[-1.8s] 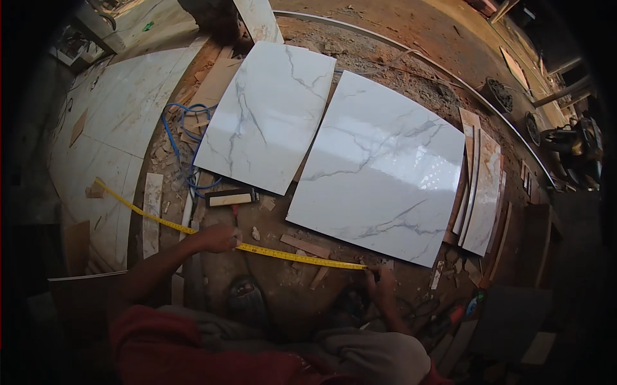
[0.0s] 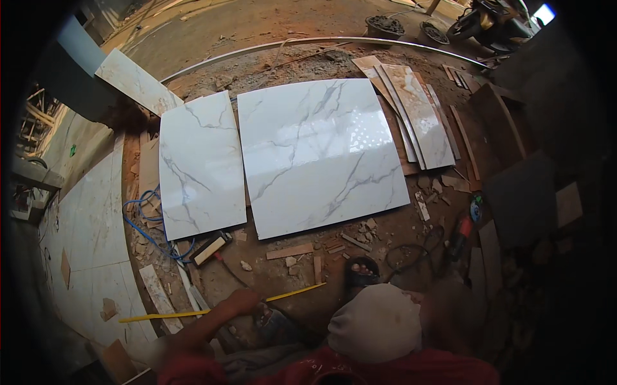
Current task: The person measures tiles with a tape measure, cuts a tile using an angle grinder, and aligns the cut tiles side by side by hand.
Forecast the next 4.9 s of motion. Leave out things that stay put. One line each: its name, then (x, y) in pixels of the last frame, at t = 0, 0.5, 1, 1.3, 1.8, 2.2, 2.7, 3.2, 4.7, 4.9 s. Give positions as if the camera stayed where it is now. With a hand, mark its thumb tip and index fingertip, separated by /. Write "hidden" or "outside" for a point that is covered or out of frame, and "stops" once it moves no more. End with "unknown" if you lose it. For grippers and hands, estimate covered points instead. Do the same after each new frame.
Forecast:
yellow measuring tape strip: (214, 310) (232, 299) stops
narrow marble tile with orange stains: (420, 114) (420, 114) (420, 114) (420, 114) (424, 120) (426, 121) (439, 143) (414, 165) (322, 159) (323, 159)
left hand: (265, 307)/(262, 300) (259, 266)/(255, 262) (276, 293)/(273, 289) (280, 312)/(275, 307) (284, 314)/(279, 307) (286, 301)/(279, 295) (291, 280)/(287, 275) (339, 221)/(338, 221) (310, 184)/(299, 150) (308, 188)/(301, 149)
right hand: (405, 299)/(390, 295) (387, 256)/(387, 253) (377, 273)/(376, 268) (432, 193)/(438, 191) (445, 161)/(452, 164) (447, 163)/(450, 165) (455, 192)/(450, 183) (429, 231)/(425, 206) (363, 223)/(360, 225) (365, 221)/(362, 224)

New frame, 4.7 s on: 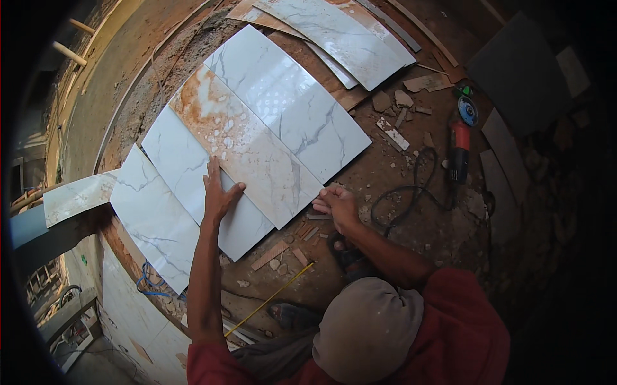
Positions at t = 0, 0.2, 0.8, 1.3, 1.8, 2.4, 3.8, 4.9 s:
narrow marble tile with orange stains: (245, 147) (246, 145) (239, 141) (236, 140) (235, 139) (245, 140) (246, 138) (250, 138)
right hand: (323, 190)/(323, 192) (324, 187)/(324, 190) (324, 188)/(326, 191) (325, 188)/(326, 191) (325, 188)/(327, 192) (324, 188)/(325, 191) (321, 188)/(322, 191) (455, 165)/(466, 153)

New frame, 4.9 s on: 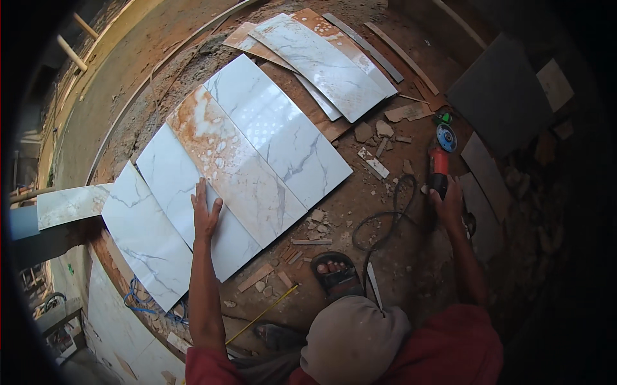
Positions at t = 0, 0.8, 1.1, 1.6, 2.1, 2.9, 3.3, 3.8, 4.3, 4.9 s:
red angle grinder: (440, 164) (435, 162) (435, 162) (435, 162) (435, 162) (441, 163) (420, 185) (258, 235) (250, 234) (262, 223)
left hand: (220, 200)/(201, 181) (176, 137)/(165, 126) (168, 129)/(162, 123) (163, 124)/(161, 124) (165, 128)/(155, 121) (212, 220)/(202, 206) (304, 235)/(299, 214) (255, 262)/(263, 225) (215, 242)/(251, 217) (229, 229)/(269, 212)
right hand: (430, 189)/(440, 177) (306, 216)/(308, 218) (307, 217)/(307, 221) (306, 219)/(307, 223) (306, 219)/(306, 223) (426, 180)/(447, 175) (413, 217)/(422, 199) (283, 282)/(271, 240) (269, 287)/(253, 249) (280, 272)/(274, 238)

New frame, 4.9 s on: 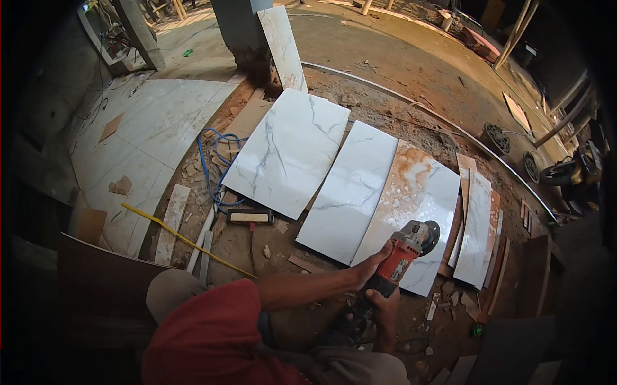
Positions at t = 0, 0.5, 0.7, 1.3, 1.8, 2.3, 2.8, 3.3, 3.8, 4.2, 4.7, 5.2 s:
red angle grinder: (397, 261) (415, 249) (425, 226) (423, 168) (421, 162) (422, 163) (422, 164) (420, 168) (420, 173) (419, 178) (417, 184) (415, 190)
left hand: (387, 240)/(404, 261) (401, 238)/(399, 226) (379, 244)/(388, 210) (366, 245)/(382, 212) unknown
right hand: (368, 291)/(378, 273) (393, 276)/(402, 263) (406, 249)/(412, 240) (409, 182)/(411, 182) (407, 175)/(407, 179) (408, 175)/(407, 179) (407, 178)/(408, 181) (406, 182)/(405, 186) (404, 187)/(403, 191) (403, 194)/(402, 197) (401, 201)/(401, 203) (399, 207)/(398, 208)

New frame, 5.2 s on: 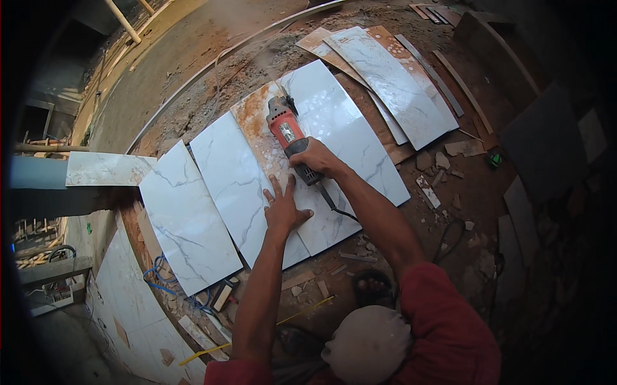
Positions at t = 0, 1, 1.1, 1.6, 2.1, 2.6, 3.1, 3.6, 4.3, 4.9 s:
red angle grinder: (288, 132) (297, 146) (298, 148) (304, 158) (308, 165) (313, 172) (319, 181) (323, 190) (330, 201) (338, 214)
right hand: (292, 164)/(299, 159) (303, 179)/(311, 167) (303, 182)/(311, 169) (310, 194)/(316, 176) unknown

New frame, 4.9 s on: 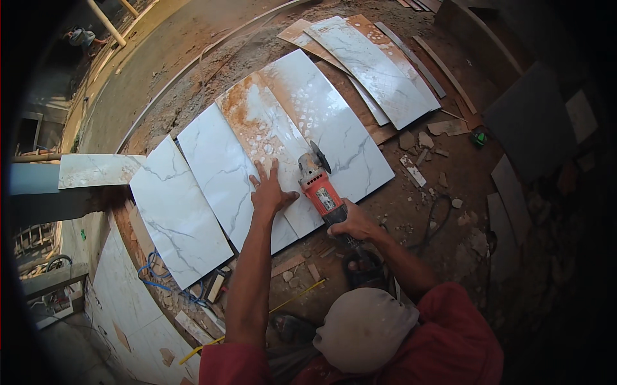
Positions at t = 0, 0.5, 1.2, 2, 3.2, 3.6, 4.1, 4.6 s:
narrow marble tile with orange stains: (277, 153) (277, 153) (277, 153) (277, 153) (275, 151) (257, 162) (241, 174) (243, 170)
red angle grinder: (323, 195) (329, 203) (336, 217) (349, 231) (399, 223) (395, 205) (300, 120) (253, 91)
left hand: (297, 198)/(274, 160) (296, 199)/(273, 160) (296, 198)/(273, 160) (297, 197)/(275, 159) (315, 141)/(299, 123) (295, 145)/(281, 130) (274, 170)/(263, 152) (273, 172)/(262, 154)
right hand: (332, 232)/(337, 205) (336, 240)/(341, 211) (344, 253)/(349, 223) (356, 268)/(358, 237) (393, 263)/(396, 233) (392, 246)/(394, 215) (310, 154)/(311, 137) (258, 116)/(263, 109)

